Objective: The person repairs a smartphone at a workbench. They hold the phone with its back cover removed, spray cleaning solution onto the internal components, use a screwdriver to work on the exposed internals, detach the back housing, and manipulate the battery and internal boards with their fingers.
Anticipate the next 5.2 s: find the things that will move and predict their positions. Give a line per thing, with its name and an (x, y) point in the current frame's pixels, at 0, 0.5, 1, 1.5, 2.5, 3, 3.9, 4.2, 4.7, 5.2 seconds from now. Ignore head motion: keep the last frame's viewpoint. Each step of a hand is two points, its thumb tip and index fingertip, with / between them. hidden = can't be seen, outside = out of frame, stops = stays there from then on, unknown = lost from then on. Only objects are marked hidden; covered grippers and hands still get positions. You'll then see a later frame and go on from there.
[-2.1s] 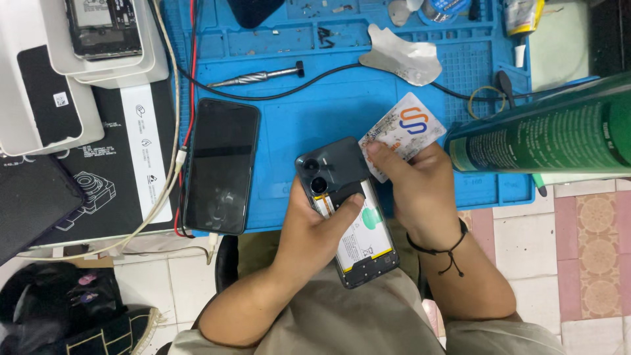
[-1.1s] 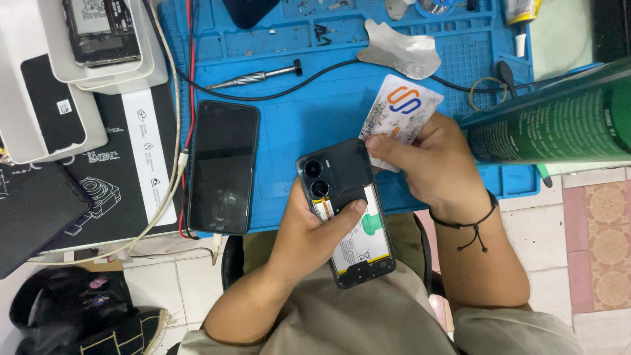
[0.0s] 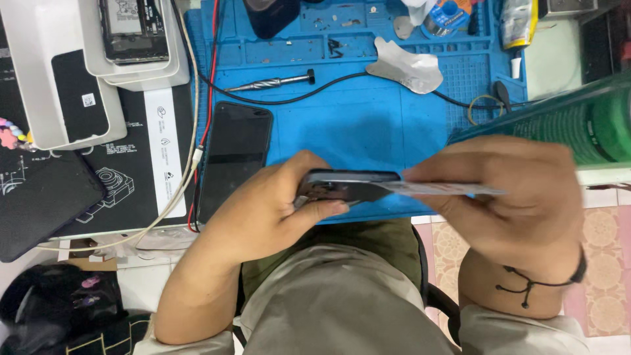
opened smartphone with exposed battery: (350, 187) (353, 193) (349, 184) (328, 179) (318, 173) (302, 162) (280, 137) (296, 138) (290, 144) (283, 151)
white plastic card with orange and blue logo: (439, 187) (408, 199) (416, 204) (333, 213) (286, 148) (238, 101) (356, 138) (317, 137) stops
dark camera cover panel: hidden hidden hidden hidden (322, 163) (306, 152) (278, 101) (295, 107) (288, 109) (282, 110)
left hand: (342, 208)/(328, 179) (363, 219)/(352, 179) (349, 207)/(345, 169) (346, 208)/(336, 163) (330, 190)/(284, 117) (314, 181)/(261, 104) (293, 142)/(228, 82) (309, 152)/(235, 91) (305, 149)/(231, 90) (305, 150)/(228, 93)
right hand: (420, 189)/(426, 167) (446, 198)/(421, 170) (439, 197)/(420, 166) (398, 196)/(369, 170) (343, 153)/(346, 132) (308, 132)/(318, 107) (365, 149)/(385, 93) (352, 137)/(359, 62) (322, 134)/(315, 75) (321, 133)/(307, 72)

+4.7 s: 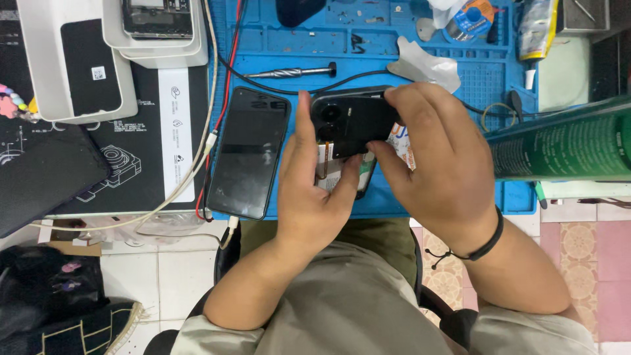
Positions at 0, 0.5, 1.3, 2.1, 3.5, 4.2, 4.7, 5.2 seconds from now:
opened smartphone with exposed battery: (345, 153) (339, 159) (344, 158) (347, 157) (343, 148) (349, 157) (363, 175) (386, 178)
dark camera cover panel: (353, 121) (349, 122) (355, 129) (355, 129) (346, 134) (337, 134) (368, 150) (350, 187)
left hand: (356, 157)/(298, 98) (355, 159)/(297, 101) (352, 152)/(299, 105) (346, 145)/(304, 99) (340, 153)/(308, 97) (348, 149)/(304, 91) (352, 159)/(327, 97) (353, 172)/(344, 107)
right hand: (378, 146)/(393, 94) (379, 146)/(390, 91) (378, 159)/(393, 96) (376, 166)/(394, 98) (359, 162)/(372, 116) (342, 183)/(348, 110) (393, 128)/(351, 98) (384, 150)/(355, 134)

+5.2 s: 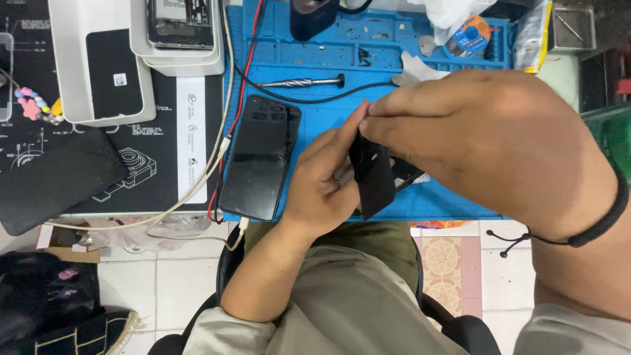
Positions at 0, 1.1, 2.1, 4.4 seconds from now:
opened smartphone with exposed battery: (399, 173) (377, 159) (301, 175) (324, 152)
dark camera cover panel: (372, 173) (315, 39) (123, 88) (123, 88)
left hand: (366, 168)/(361, 105) (377, 154)/(372, 141) (271, 132)/(277, 134) (306, 162)/(287, 136)
right hand: (403, 139)/(376, 125) (339, 62)/(350, 57) (41, 66)/(66, 43) (294, 65)/(300, 48)

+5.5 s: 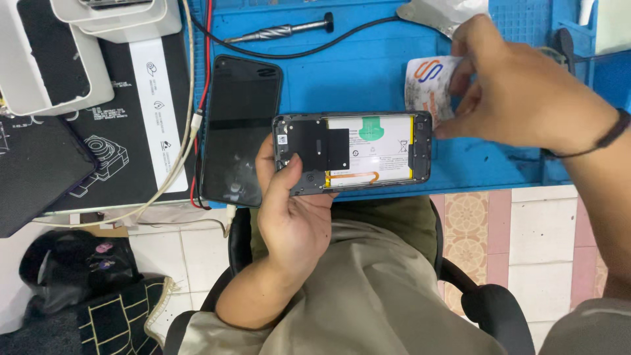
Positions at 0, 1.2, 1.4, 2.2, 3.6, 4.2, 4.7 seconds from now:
opened smartphone with exposed battery: (353, 153) (374, 150) (380, 143) (429, 130) (435, 106) (434, 108) (420, 125)
white plastic card with orange and blue logo: (432, 89) (522, 41) (543, 30) outside stops
left hand: (290, 162)/(287, 126) (324, 155)/(310, 127) (331, 147)/(319, 123) (405, 161)/(382, 109) (395, 116)/(387, 119) (403, 130)/(389, 116) (399, 168)/(377, 99)

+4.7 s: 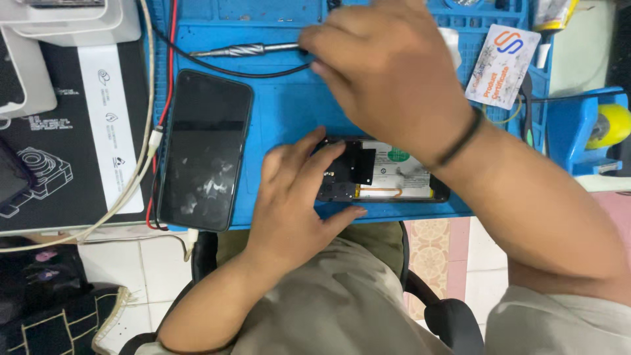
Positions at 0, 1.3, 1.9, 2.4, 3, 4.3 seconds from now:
opened smartphone with exposed battery: (380, 173) (363, 162) (363, 165) (358, 166) (365, 169) (355, 167)
silver precision screwdriver: (251, 49) (406, 132) (394, 134) (384, 135) (386, 133) hidden
left hand: (359, 211)/(338, 146) (355, 203)/(353, 166) (354, 207)/(343, 164) (355, 208)/(304, 127) (357, 209)/(305, 126) (346, 211)/(280, 115)
right hand: (330, 74)/(324, 55) (410, 126)/(405, 119) (380, 151)/(375, 125) (378, 145)/(359, 108) (393, 147)/(393, 125) (336, 145)/(342, 111)

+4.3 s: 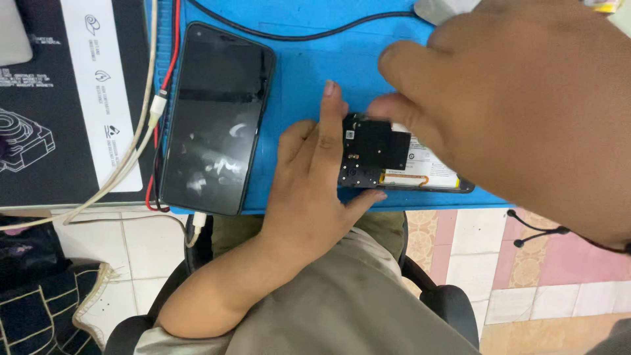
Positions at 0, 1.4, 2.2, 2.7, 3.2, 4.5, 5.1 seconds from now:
opened smartphone with exposed battery: (404, 154) (406, 160) stops
silver precision screwdriver: hidden (443, 141) (404, 163) (411, 162) hidden (430, 193) (401, 199)
left hand: (380, 200)/(330, 89) (381, 201)/(335, 94) (379, 203)/(338, 104) (378, 204)/(337, 108) (378, 204)/(340, 108) (378, 203)/(348, 111) (378, 204)/(347, 109)
right hand: (393, 128)/(407, 88) (454, 141)/(465, 128) (434, 181)/(452, 168) (435, 171)/(416, 134) (440, 185)/(433, 158) (441, 196)/(450, 182) (409, 213)/(429, 202)

